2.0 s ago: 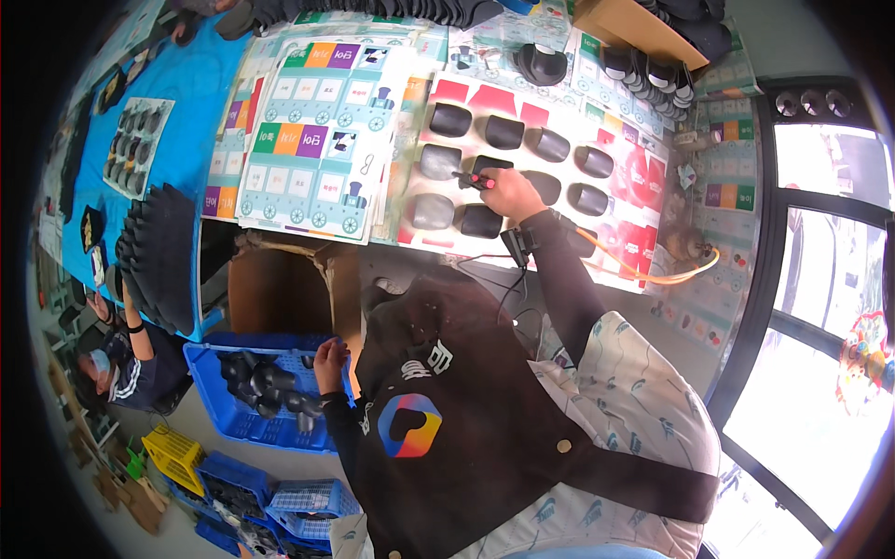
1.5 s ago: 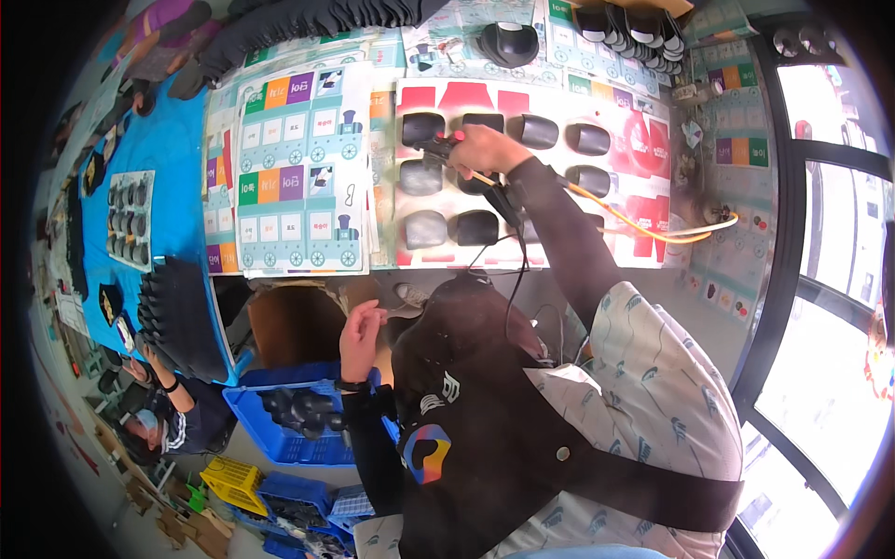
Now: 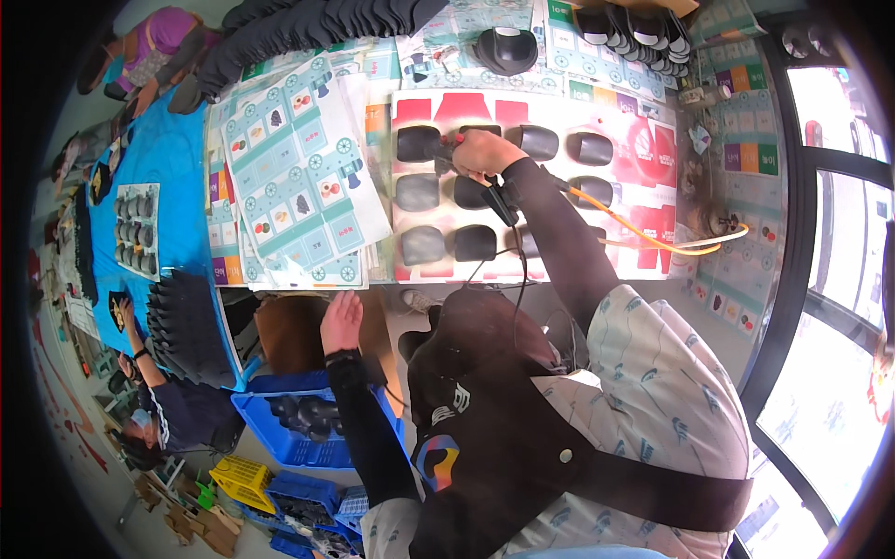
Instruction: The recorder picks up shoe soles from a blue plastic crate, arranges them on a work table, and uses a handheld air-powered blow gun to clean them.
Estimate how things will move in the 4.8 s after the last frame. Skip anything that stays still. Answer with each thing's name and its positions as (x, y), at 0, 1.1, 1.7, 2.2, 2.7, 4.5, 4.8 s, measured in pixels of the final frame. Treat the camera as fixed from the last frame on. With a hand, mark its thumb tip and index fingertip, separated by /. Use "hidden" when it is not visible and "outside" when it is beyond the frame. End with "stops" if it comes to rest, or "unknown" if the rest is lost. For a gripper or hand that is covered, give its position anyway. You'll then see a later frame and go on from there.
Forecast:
air spray gun with orange hose: (449, 151) (458, 151) (445, 162) (442, 167) (455, 160) (440, 100) (437, 106)
left hand: (334, 299)/(342, 291) (320, 316)/(320, 309) (331, 388)/(333, 378) (334, 386)/(337, 376) (335, 387)/(339, 377) (350, 383)/(355, 377) (353, 388)/(356, 376)
right hand: (463, 160)/(470, 168) (465, 159)/(459, 148) (454, 167)/(448, 156) (451, 171)/(447, 162) (466, 163)/(460, 157) (459, 112)/(464, 121) (463, 118)/(468, 126)

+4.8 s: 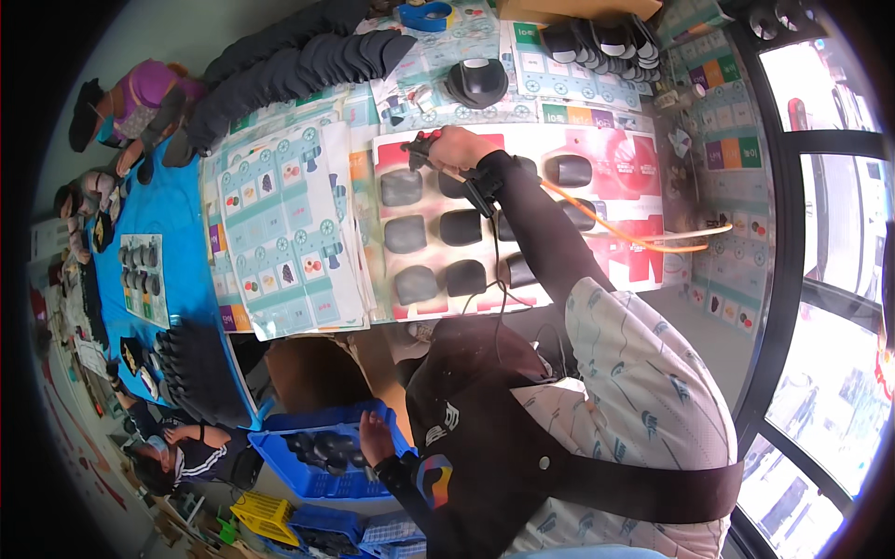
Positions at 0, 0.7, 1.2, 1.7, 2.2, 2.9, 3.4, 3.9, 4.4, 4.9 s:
air spray gun with orange hose: (421, 148) (515, 229) (491, 229) (503, 223) (487, 243) (498, 245) (504, 244) (489, 209) (475, 188) (489, 184)
left hand: (363, 417)/(365, 405) (363, 405)/(367, 395) (356, 411)/(358, 401) (357, 416)/(360, 410) (363, 420)/(366, 411) (370, 427)/(373, 417) (369, 427)/(371, 415) (375, 430)/(379, 423) (380, 421)/(380, 409) (386, 420)/(385, 406)
right hand: (447, 158)/(452, 165) (526, 245)/(524, 237) (507, 239)/(505, 235) (511, 237)/(516, 232) (499, 251)/(497, 241) (509, 251)/(502, 241) (517, 250)/(513, 238) (502, 227)/(511, 236) (494, 197)/(499, 206) (508, 194)/(511, 201)

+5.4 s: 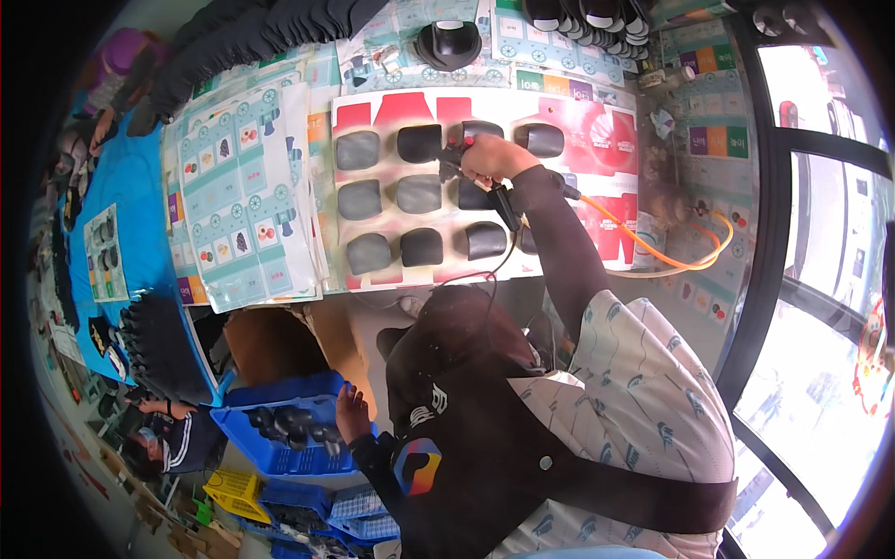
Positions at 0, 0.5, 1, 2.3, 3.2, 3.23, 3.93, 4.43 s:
air spray gun with orange hose: (454, 155) (464, 234) (459, 265) (451, 278) (468, 282) (468, 281) (440, 239) (427, 210)
left hand: (347, 396)/(345, 383) (337, 404)/(340, 393) (347, 416)/(349, 405) (355, 422)/(358, 419) (354, 420)/(356, 416) (354, 421)/(357, 417) (354, 418)/(357, 407) (352, 404)/(354, 392)
right hand: (475, 172)/(480, 176) (472, 259)/(467, 247) (463, 273)/(464, 264) (461, 282)/(457, 271) (478, 288)/(472, 277) (479, 289)/(473, 277) (457, 252)/(462, 246) (447, 221)/(452, 221)

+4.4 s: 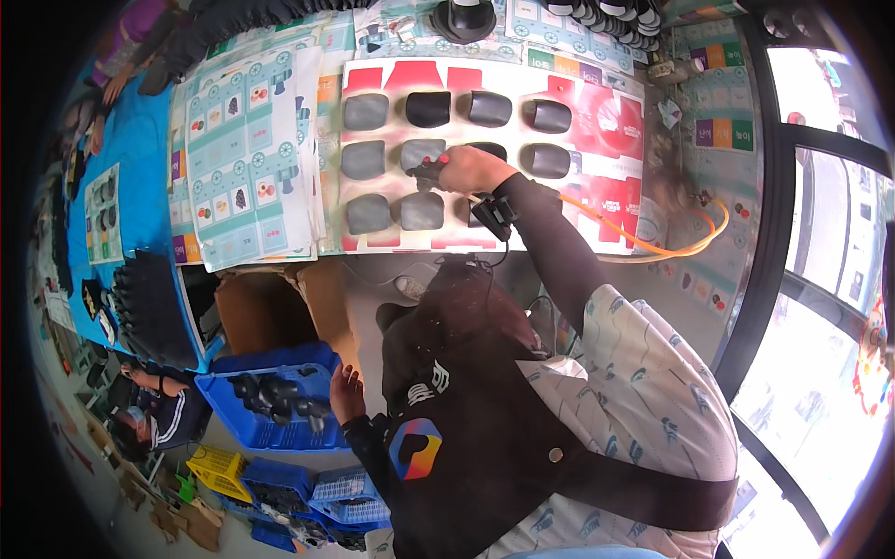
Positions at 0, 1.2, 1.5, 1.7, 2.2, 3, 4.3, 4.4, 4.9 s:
air spray gun with orange hose: (429, 170) (430, 164) (436, 165) (442, 164) (442, 163) (457, 174) (478, 248) (482, 250) (466, 255)
left hand: (339, 375)/(342, 363) (346, 376)/(351, 366) (349, 375)/(354, 365) (350, 372)/(354, 362) (351, 372)/(353, 360) (355, 372)/(358, 359) (375, 404)/(360, 403) (371, 405)/(353, 409) (374, 392)/(352, 404)
right hand: (448, 182)/(454, 183) (456, 180)/(458, 179) (464, 179)/(469, 182) (467, 178)/(472, 181) (464, 176)/(470, 179) (481, 186)/(488, 187) (494, 260)/(483, 250) (500, 263)/(492, 256) (486, 272)/(475, 257)

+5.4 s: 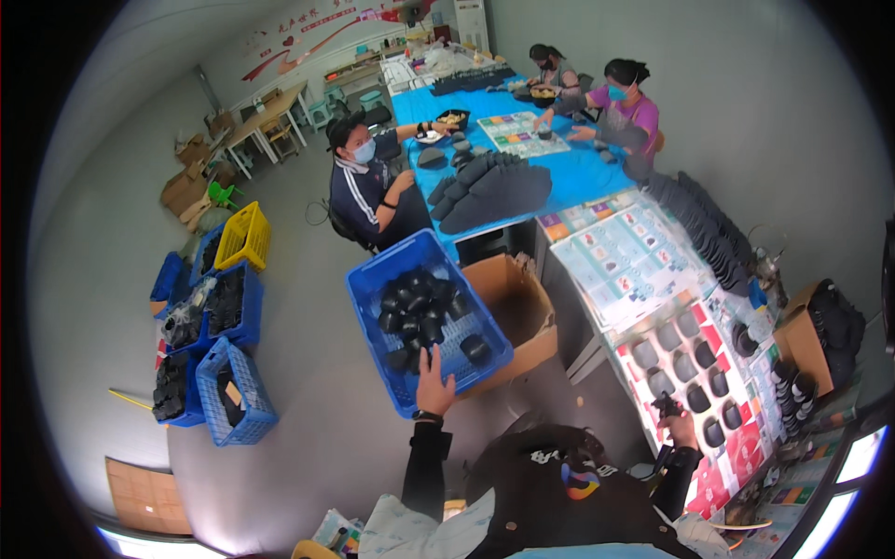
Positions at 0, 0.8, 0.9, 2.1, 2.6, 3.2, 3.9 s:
air spray gun with orange hose: (667, 407) (665, 407) (659, 403) (678, 393) (678, 385) (681, 388) (685, 396)
left hand: (453, 377)/(435, 346) (364, 449)/(303, 389) (377, 524)/(347, 502) (646, 377)/(665, 352) (492, 403)/(483, 387) (480, 445)/(472, 439) (514, 404)/(505, 394)
right hand: (662, 423)/(664, 416) (662, 423)/(662, 417) (658, 419)/(657, 415) (671, 406)/(670, 401) (678, 398)/(677, 401) (679, 400)/(675, 392) (682, 410)/(679, 406)

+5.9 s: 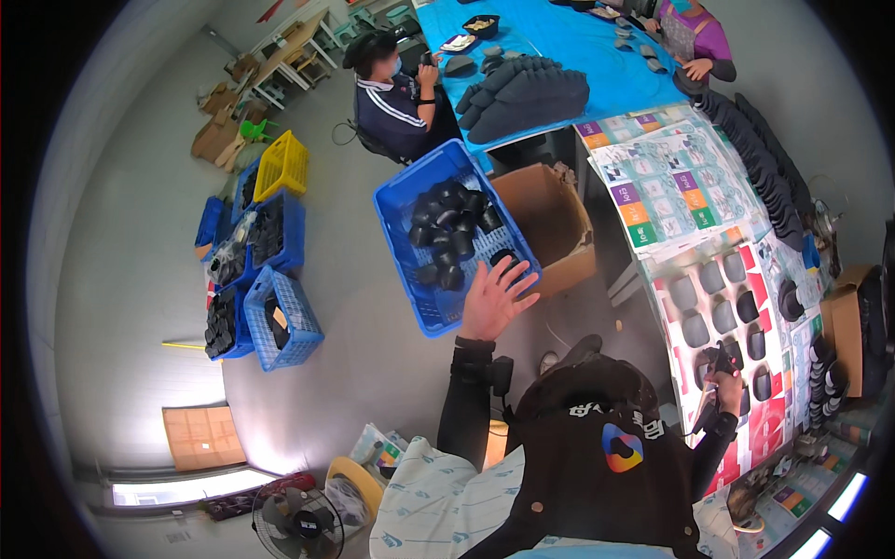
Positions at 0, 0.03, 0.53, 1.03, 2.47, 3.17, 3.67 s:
air spray gun with orange hose: (722, 362) (722, 363) (709, 377) (703, 397) (697, 345) (707, 373) (717, 391)
left hand: (481, 264)/(513, 258) (480, 265)/(513, 259) (559, 271)/(569, 272) (636, 236)/(629, 242) (439, 304)/(446, 300) (439, 312)/(447, 298) (538, 518)/(617, 488)
right hand: (717, 377)/(714, 371) (717, 376)/(714, 370) (701, 389)/(705, 386) (698, 409)/(701, 402) (694, 359)/(692, 355) (697, 378)/(696, 375) (706, 402)/(712, 397)

